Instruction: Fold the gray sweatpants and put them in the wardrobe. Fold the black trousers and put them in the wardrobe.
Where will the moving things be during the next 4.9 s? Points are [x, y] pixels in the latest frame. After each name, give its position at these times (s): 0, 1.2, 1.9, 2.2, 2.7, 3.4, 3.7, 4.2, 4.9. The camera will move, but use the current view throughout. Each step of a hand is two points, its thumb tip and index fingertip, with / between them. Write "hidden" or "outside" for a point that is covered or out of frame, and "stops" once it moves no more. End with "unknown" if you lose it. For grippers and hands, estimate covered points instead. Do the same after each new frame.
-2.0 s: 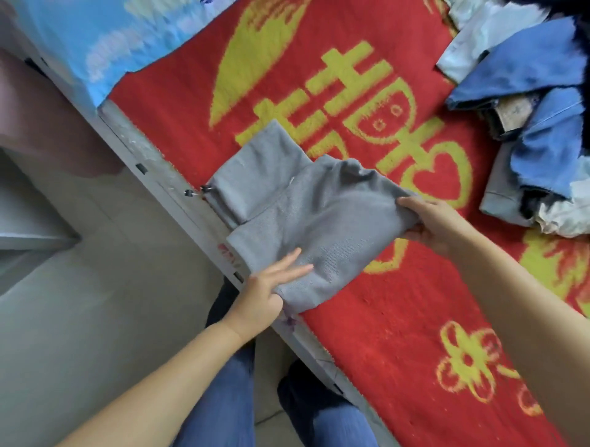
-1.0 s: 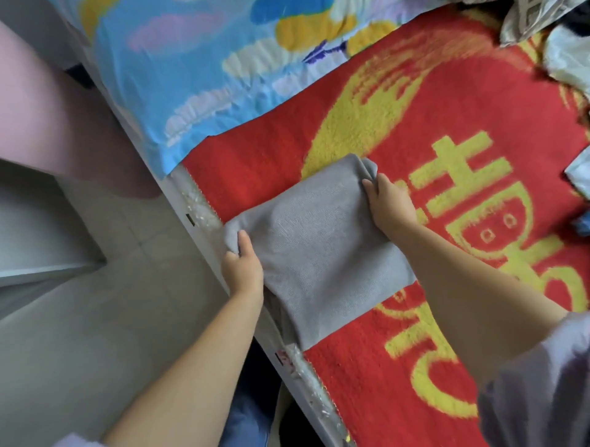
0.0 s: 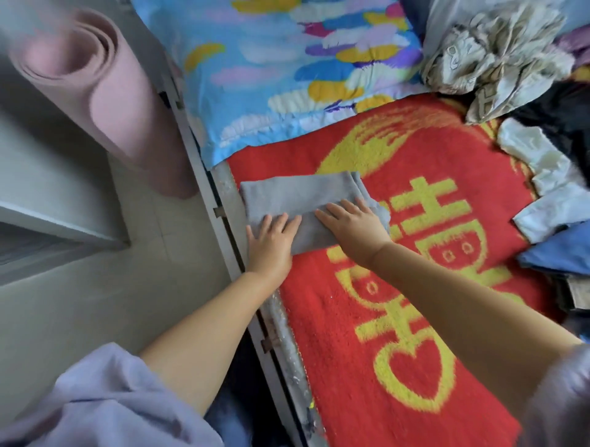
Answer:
gray sweatpants: [312, 207] outside outside outside [43, 169] [5, 169] [5, 169] [5, 169] hidden
left hand: [282, 243]/[295, 210] outside outside outside [42, 205]/[50, 192] outside outside unknown
right hand: [342, 234]/[323, 211] outside outside outside [61, 201]/[67, 195] outside outside outside unknown

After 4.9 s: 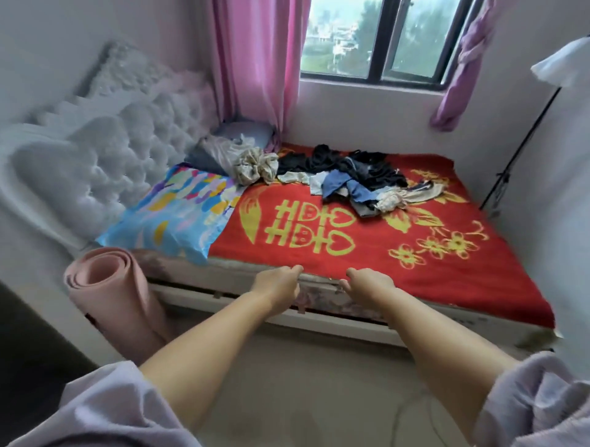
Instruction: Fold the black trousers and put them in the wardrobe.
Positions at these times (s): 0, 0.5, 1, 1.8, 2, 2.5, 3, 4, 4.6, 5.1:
black printed sweatshirt: [371, 169] [371, 169] [371, 169] [371, 169] [371, 169] [377, 172] [376, 169] [394, 110] [393, 123] [368, 116]
left hand: [296, 278]/[299, 264] [325, 238]/[326, 233] [358, 205]/[358, 204] [365, 195]/[366, 194] [364, 192]/[368, 187] [369, 187]/[363, 190] [368, 202]/[362, 203] [384, 135]/[381, 127] [362, 96]/[363, 104] [382, 53]/[386, 58]
right hand: [341, 278]/[351, 280] [373, 248]/[380, 253] [399, 220]/[403, 225] [381, 215]/[383, 216] [377, 224]/[381, 225] [377, 223]/[382, 221] [374, 217]/[385, 206] [406, 49]/[403, 45] [462, 72]/[458, 74] [386, 77]/[383, 84]

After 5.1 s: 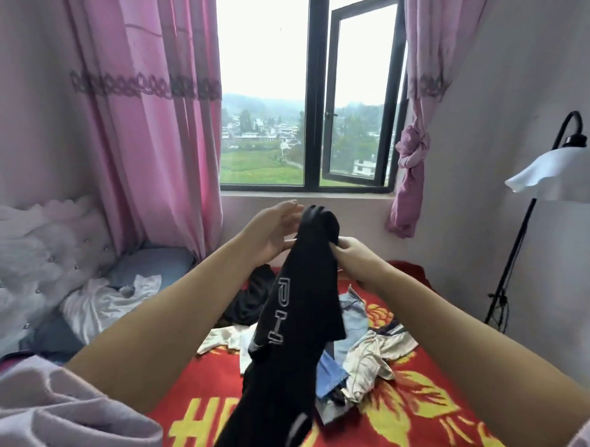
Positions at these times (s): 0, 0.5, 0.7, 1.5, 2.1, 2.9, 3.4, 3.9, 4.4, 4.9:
black printed sweatshirt: [295, 323] [342, 323] [318, 307] [300, 340] [335, 354] [308, 332] [292, 352] [294, 356] [248, 377] [156, 283]
left hand: [301, 205]/[310, 211] [309, 266]/[318, 246] [287, 193]/[293, 209] [258, 215]/[237, 206] [236, 243]/[258, 245] [258, 217]/[254, 237] [301, 202]/[293, 210] [294, 243]/[288, 245] [192, 272]/[181, 270] [101, 233]/[101, 226]
right hand: [318, 242]/[314, 253] [348, 232]/[337, 240] [368, 256]/[361, 264] [325, 246]/[322, 256] [393, 278]/[390, 285] [364, 214]/[365, 229] [301, 239]/[288, 230] [325, 324]/[322, 321] [300, 305]/[302, 307] [240, 272]/[243, 260]

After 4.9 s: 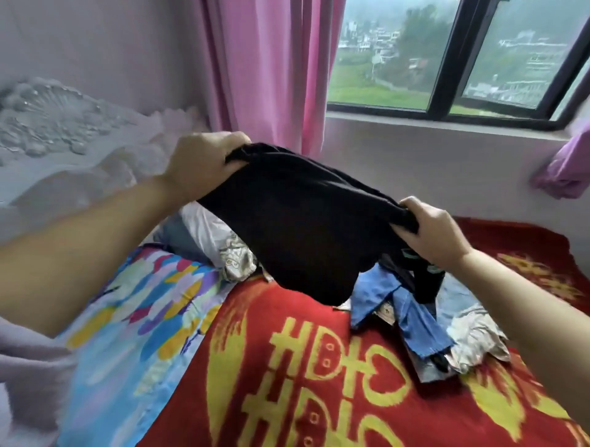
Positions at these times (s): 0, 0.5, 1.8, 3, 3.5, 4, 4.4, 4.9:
black printed sweatshirt: [309, 226] [272, 367] [267, 370] [266, 372] [273, 376] [271, 368] [265, 364] [267, 371]
left hand: [249, 152]/[246, 142] outside outside [310, 379]/[302, 369] outside/[297, 440] [287, 442]/[297, 440] [229, 440]/[231, 436] outside
right hand: [393, 223]/[399, 208] outside [374, 356]/[387, 351] [330, 308]/[338, 302] [383, 379]/[397, 392] [353, 317]/[359, 314] [274, 400]/[268, 376] outside

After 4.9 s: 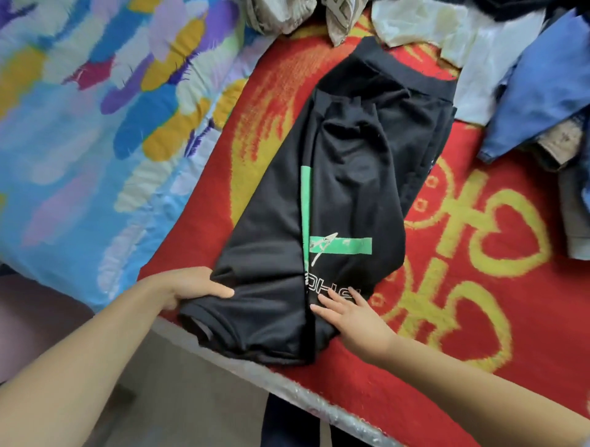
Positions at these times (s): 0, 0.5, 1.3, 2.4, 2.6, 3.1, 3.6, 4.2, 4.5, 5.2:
black printed sweatshirt: [327, 207] [344, 184] [350, 186] [353, 227] [345, 231] [357, 211] hidden hidden hidden outside
left hand: [234, 296]/[231, 295] [270, 179]/[279, 187] [269, 236]/[292, 233] [322, 261]/[328, 212] [280, 283]/[318, 234] [286, 220]/[331, 184] outside unknown
right hand: [347, 341]/[315, 311] [387, 244]/[388, 241] [365, 282]/[343, 248] [361, 287]/[368, 235] [359, 296]/[356, 239] [410, 238]/[377, 193] outside unknown

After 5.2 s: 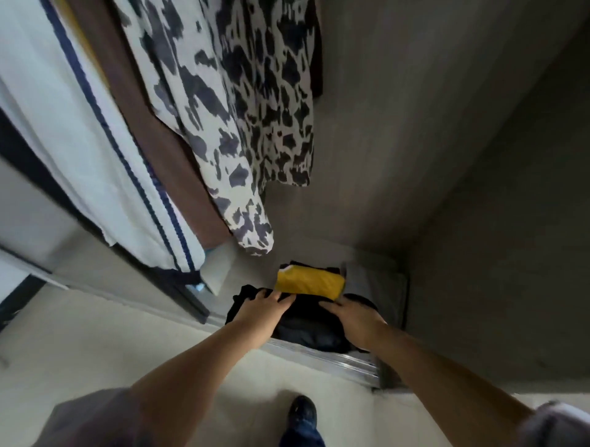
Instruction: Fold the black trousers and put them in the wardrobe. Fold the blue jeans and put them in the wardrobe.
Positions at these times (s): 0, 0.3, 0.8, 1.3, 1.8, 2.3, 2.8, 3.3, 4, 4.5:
black printed sweatshirt: [304, 321] [306, 260] [306, 285] [307, 278] [307, 278] [307, 278] hidden hidden hidden hidden
left hand: [267, 317]/[294, 289] [284, 264]/[300, 246] [275, 314]/[296, 291] [296, 290]/[302, 273] [329, 225]/[331, 224] [389, 218]/[383, 220] outside unknown
right hand: [342, 320]/[317, 298] [332, 265]/[318, 249] [319, 326]/[312, 299] [312, 295]/[315, 280] [346, 237]/[351, 235] [425, 249]/[439, 244] outside unknown

